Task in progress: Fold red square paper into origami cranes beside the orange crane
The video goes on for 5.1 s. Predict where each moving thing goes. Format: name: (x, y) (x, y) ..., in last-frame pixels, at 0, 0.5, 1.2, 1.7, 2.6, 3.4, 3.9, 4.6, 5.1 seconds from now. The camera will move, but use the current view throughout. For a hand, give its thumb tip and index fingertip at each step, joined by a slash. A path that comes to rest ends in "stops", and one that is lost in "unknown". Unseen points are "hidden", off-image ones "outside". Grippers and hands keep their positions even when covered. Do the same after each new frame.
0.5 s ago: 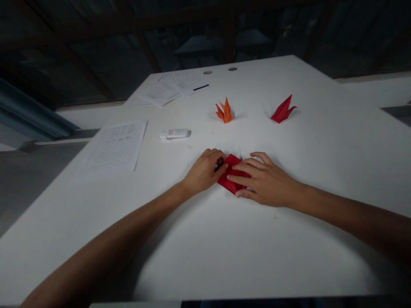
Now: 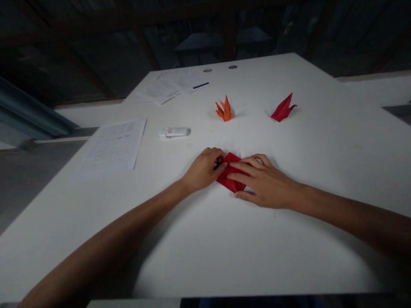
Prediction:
left hand: (225, 164)/(226, 163) (224, 163)/(233, 159) (227, 173)/(235, 170) (225, 175)/(231, 173) (223, 167)/(230, 168) (233, 170)/(228, 169) (225, 162)/(221, 151) (221, 155)/(221, 151) (222, 151)/(219, 157)
right hand: (235, 195)/(228, 178) (235, 195)/(227, 180) (236, 188)/(232, 176) (236, 189)/(232, 178) (252, 170)/(236, 159) (248, 162)/(248, 162) (246, 165)/(246, 149) (241, 175)/(235, 158) (234, 183)/(232, 172)

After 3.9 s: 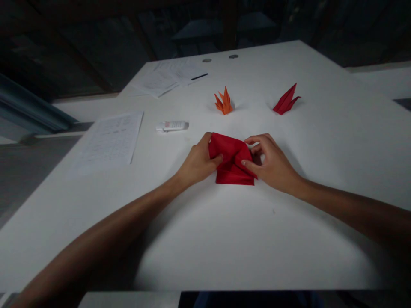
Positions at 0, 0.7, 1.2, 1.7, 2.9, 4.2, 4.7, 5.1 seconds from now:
partly folded red origami paper: (233, 160) (231, 165) (228, 165) (230, 167) (235, 152) (236, 163) (236, 162) (234, 165)
left hand: (224, 156)/(220, 146) (220, 150)/(219, 145) (220, 146)/(217, 151) (228, 158)/(223, 142) (217, 141)/(210, 132) (235, 183)/(236, 163) (227, 168)/(232, 165) (228, 163)/(233, 151)
right hand: (245, 160)/(246, 143) (240, 170)/(234, 153) (232, 178)/(231, 166) (240, 173)/(242, 173) (241, 162)/(244, 147) (257, 156)/(242, 148) (250, 159)/(240, 153) (244, 159)/(240, 152)

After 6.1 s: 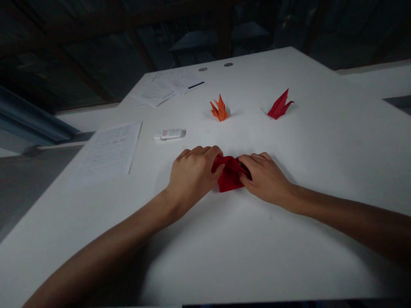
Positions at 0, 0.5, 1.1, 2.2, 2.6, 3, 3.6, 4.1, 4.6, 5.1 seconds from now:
partly folded red origami paper: (229, 173) (225, 176) (235, 175) (229, 182) (229, 186) (228, 185) (227, 184) stops
left hand: (219, 165)/(218, 160) (210, 165)/(224, 163) (235, 193)/(239, 159) (220, 177)/(234, 169) (224, 184)/(235, 161) (223, 178)/(230, 158) (210, 183)/(228, 184) (210, 182)/(227, 184) stops
right hand: (244, 174)/(237, 169) (242, 173)/(232, 167) (253, 162)/(242, 153) (246, 177)/(238, 181) (235, 181)/(229, 171) (235, 189)/(232, 188) (233, 199)/(229, 188) (237, 191)/(230, 187) (242, 209)/(242, 210) (235, 202)/(228, 189)

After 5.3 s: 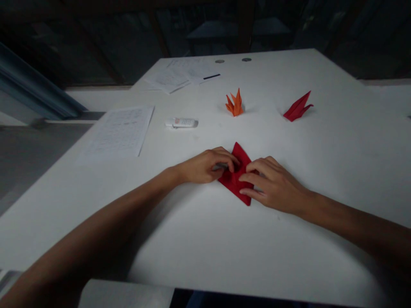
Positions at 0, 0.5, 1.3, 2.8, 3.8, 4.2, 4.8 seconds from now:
partly folded red origami paper: (237, 175) (239, 171) (239, 164) (236, 172) stops
left hand: (220, 171)/(235, 176) (228, 178)/(237, 176) (235, 169)/(241, 159) (232, 166)/(239, 147) (232, 173)/(235, 172) (233, 173)/(237, 171) (232, 178)/(242, 172)
right hand: (242, 190)/(240, 182) (236, 205)/(241, 187) (242, 191)/(238, 183) (238, 203)/(233, 187) (239, 204)/(229, 185) (245, 178)/(239, 166) (242, 182)/(240, 167)

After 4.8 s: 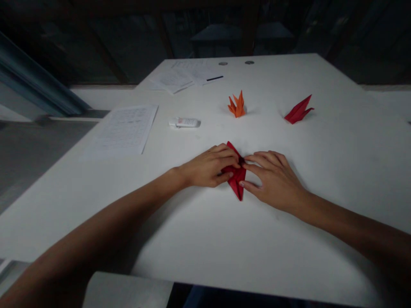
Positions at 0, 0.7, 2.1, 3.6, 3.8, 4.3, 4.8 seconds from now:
partly folded red origami paper: (236, 172) (236, 171) (240, 171) (236, 166) (231, 169) (223, 174) (234, 173)
left hand: (233, 177)/(243, 172) (230, 166)/(232, 167) (232, 176)/(229, 175) (233, 155)/(230, 154) (237, 156)/(232, 155) (235, 149)/(231, 150) (231, 145)/(234, 139)
right hand: (243, 182)/(241, 167) (245, 184)/(238, 177) (254, 171)/(247, 175) (251, 170)/(246, 156) (246, 177)/(239, 157) (241, 193)/(228, 172) (240, 190)/(239, 177)

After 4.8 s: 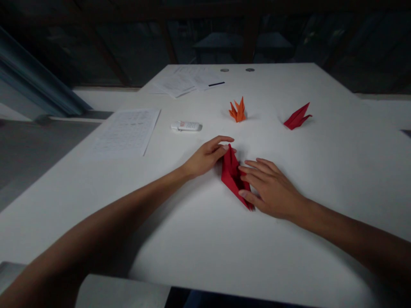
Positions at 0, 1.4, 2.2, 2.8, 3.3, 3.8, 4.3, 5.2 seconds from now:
partly folded red origami paper: (234, 176) (238, 175) (241, 174) (241, 171) (240, 178) (238, 181) (240, 180) (243, 179)
left hand: (232, 148)/(235, 143) (233, 171)/(234, 138) (229, 163)/(228, 156) (233, 162)/(229, 159) (230, 171)/(240, 166) (233, 178)/(239, 182) (235, 184)/(240, 186) (239, 186)/(236, 181)
right hand: (240, 193)/(239, 181) (246, 179)/(242, 174) (251, 170)/(252, 167) (250, 170)/(250, 164) (251, 176)/(245, 176) (241, 197)/(237, 188) (246, 184)/(243, 185) (245, 179)/(247, 179)

